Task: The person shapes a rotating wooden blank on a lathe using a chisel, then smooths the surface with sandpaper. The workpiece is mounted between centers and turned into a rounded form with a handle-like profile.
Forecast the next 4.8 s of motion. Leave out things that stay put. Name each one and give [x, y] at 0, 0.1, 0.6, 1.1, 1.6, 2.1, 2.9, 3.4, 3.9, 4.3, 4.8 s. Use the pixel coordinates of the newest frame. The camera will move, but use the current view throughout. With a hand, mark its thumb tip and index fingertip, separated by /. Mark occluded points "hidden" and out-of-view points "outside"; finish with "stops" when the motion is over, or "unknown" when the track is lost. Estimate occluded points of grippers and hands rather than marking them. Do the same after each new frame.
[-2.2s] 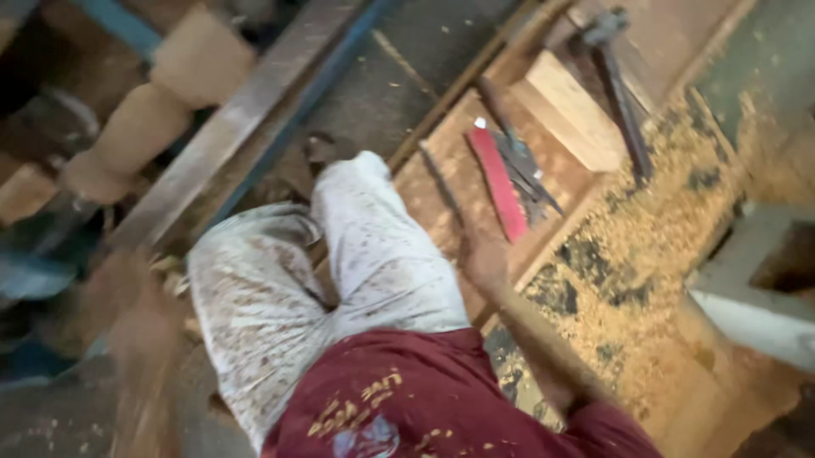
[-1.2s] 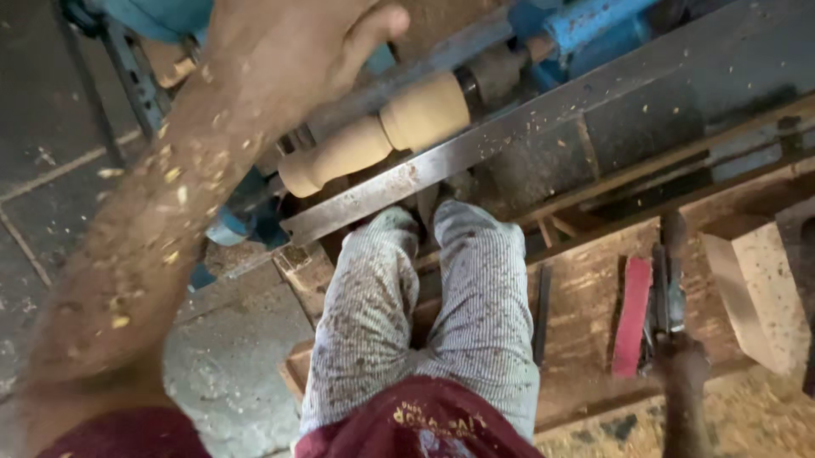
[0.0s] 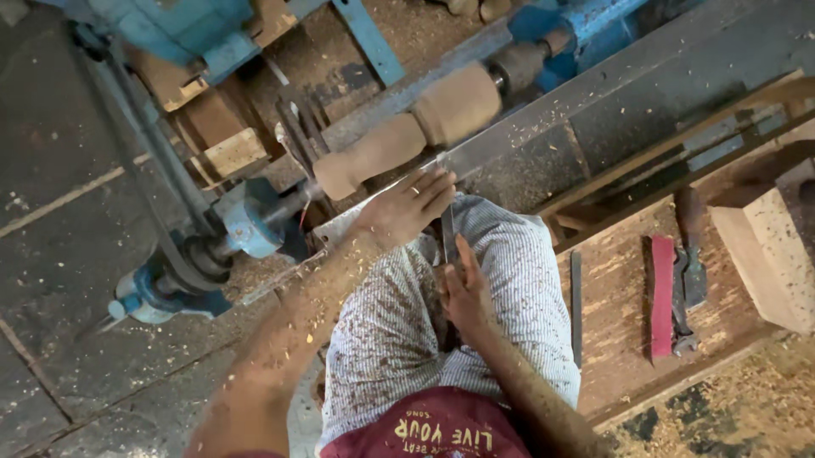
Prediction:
narrow steel turning chisel: [450, 242] [447, 235] [447, 237] [443, 239] [440, 238] [438, 238] [435, 239] [450, 242] [475, 222] [465, 228] [445, 235]
left hand: [418, 203]/[443, 178] [423, 214]/[446, 186] [429, 212]/[449, 180] [426, 211]/[443, 181] [423, 213]/[443, 181] [424, 214]/[444, 183] [425, 214]/[445, 179] [426, 215]/[448, 186] [433, 212]/[449, 178] [430, 207]/[446, 175] [434, 202]/[441, 175]
right hand: [448, 269]/[456, 237] [449, 268]/[458, 236] [449, 267]/[459, 235] [444, 269]/[456, 236] [439, 266]/[452, 236] [436, 265]/[448, 236] [432, 267]/[447, 233] [455, 266]/[443, 252] [486, 241]/[477, 218] [476, 247]/[473, 222] [451, 256]/[454, 229]

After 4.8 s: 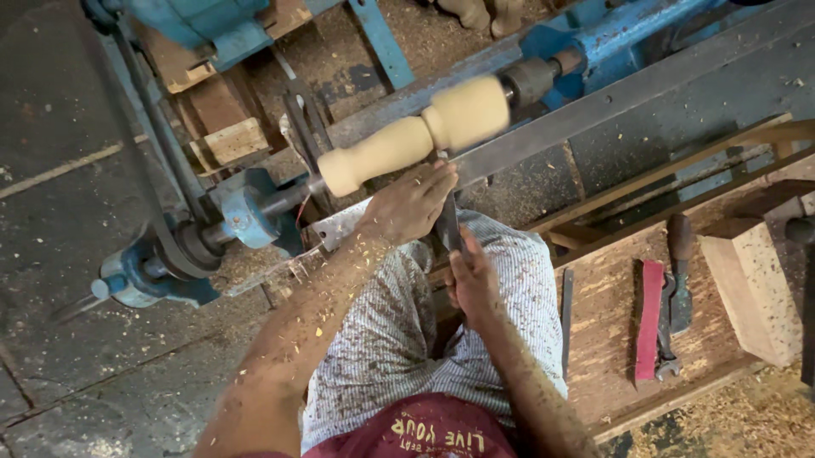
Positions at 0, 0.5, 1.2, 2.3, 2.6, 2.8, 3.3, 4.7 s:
narrow steel turning chisel: [453, 234] [434, 240] [416, 241] [463, 225] [474, 220] [478, 216] [481, 218] [460, 231]
left hand: [442, 200]/[451, 173] [442, 194]/[446, 171] [437, 191]/[441, 168] [449, 214]/[454, 174] [446, 219]/[455, 174] [444, 218]/[455, 175] [446, 221]/[455, 175] [452, 204]/[452, 164]
right hand: [454, 255]/[458, 228] [426, 257]/[439, 228] [401, 247]/[421, 224] [466, 249]/[466, 224] [483, 242]/[476, 220] [489, 237]/[482, 217] [493, 239]/[483, 218] [455, 249]/[463, 221]

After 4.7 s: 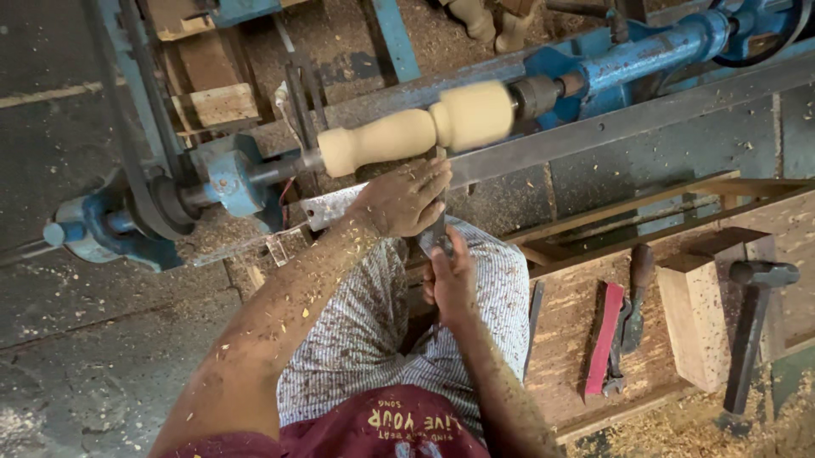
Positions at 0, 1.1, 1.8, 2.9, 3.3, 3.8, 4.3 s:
narrow steel turning chisel: [442, 234] [417, 240] [462, 215] [458, 212] [455, 215] [442, 226] [436, 232]
left hand: [439, 206]/[445, 168] [440, 195]/[444, 168] [432, 220]/[448, 180] [428, 222]/[443, 180] [431, 217]/[444, 177] [430, 218]/[436, 180] [437, 210]/[436, 184]
right hand: [435, 251]/[445, 226] [402, 241]/[417, 218] [475, 229]/[469, 212] [472, 226]/[467, 207] [467, 228]/[467, 208] [446, 243]/[450, 220] [434, 246]/[440, 224]

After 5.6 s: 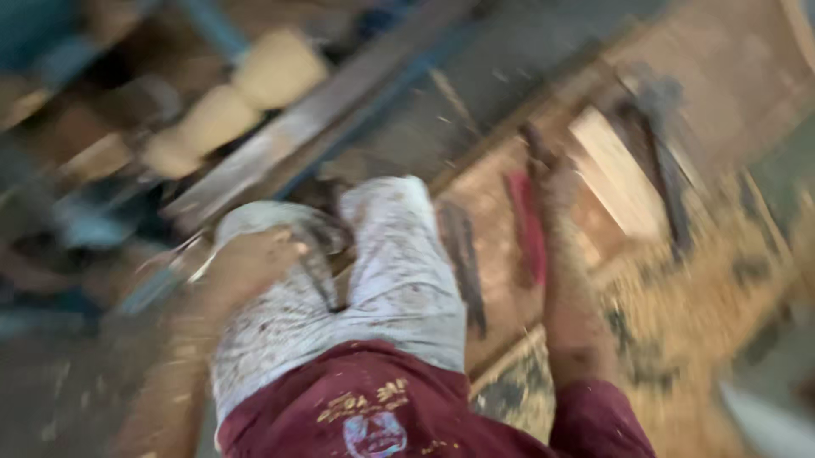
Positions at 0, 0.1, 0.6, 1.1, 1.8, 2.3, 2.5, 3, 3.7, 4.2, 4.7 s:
wide chisel with wooden handle: [540, 159] [544, 148] [453, 198] [261, 213] [262, 208] [245, 196] [242, 194] [273, 192] [287, 173] [285, 184] [268, 202]
left hand: [297, 251]/[288, 250] [278, 263]/[268, 244] [328, 217]/[369, 213] [270, 193]/[291, 206] [228, 203]/[233, 163] [155, 197]/[196, 152] [120, 201]/[169, 145] [159, 165]/[207, 144] [166, 159]/[201, 146] [216, 189]/[224, 155] [226, 193]/[227, 157]
right hand: [534, 164]/[544, 162] [530, 143]/[531, 118] [444, 214]/[465, 195] [298, 271]/[297, 234] [284, 241]/[292, 219] [289, 237]/[294, 219] [295, 236]/[296, 224] [307, 224]/[308, 215] [323, 197]/[322, 184] [312, 218]/[317, 200] [285, 237]/[294, 214]

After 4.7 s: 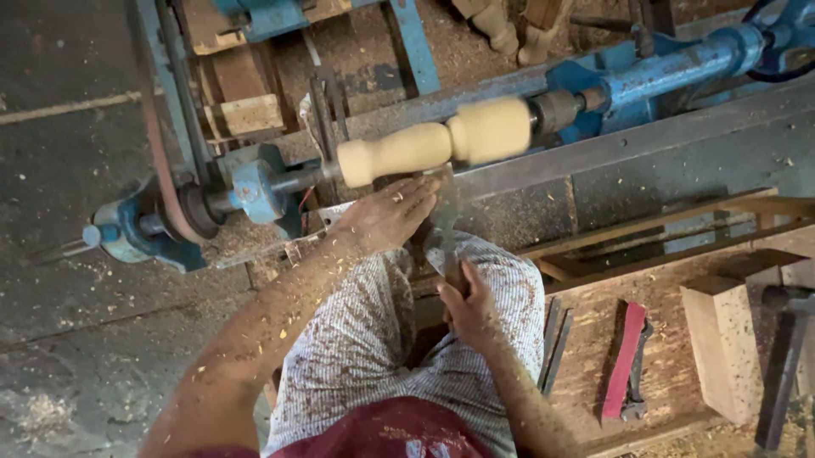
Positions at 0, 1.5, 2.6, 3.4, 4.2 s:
wide chisel with wooden handle: [450, 252] [485, 239] [482, 239] [472, 234] [463, 240]
left hand: [409, 222]/[429, 193] [403, 222]/[436, 194] [422, 230]/[445, 206] [418, 221]/[443, 196] [420, 218]/[435, 194]
right hand: [442, 285]/[450, 262] [494, 270]/[497, 241] [508, 251]/[493, 251] [485, 260]/[484, 237] [472, 267]/[476, 240]

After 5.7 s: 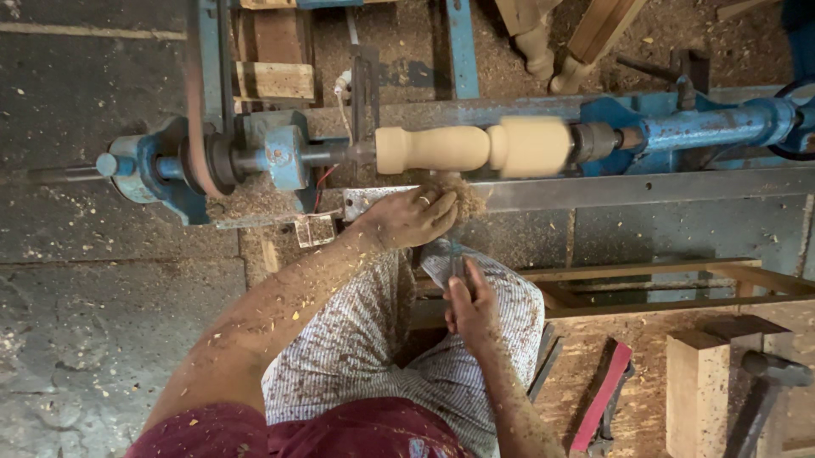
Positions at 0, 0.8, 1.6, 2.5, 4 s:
wide chisel with wooden handle: [456, 257] [465, 258] [496, 248] [491, 251] [459, 256]
left hand: [432, 216]/[450, 202] [414, 228]/[424, 208] [422, 209]/[450, 185] [428, 220]/[460, 198] [438, 210]/[442, 196]
right hand: [454, 282]/[465, 257] [469, 287]/[485, 263] [501, 272]/[499, 253] [497, 278]/[500, 253] [459, 280]/[467, 255]

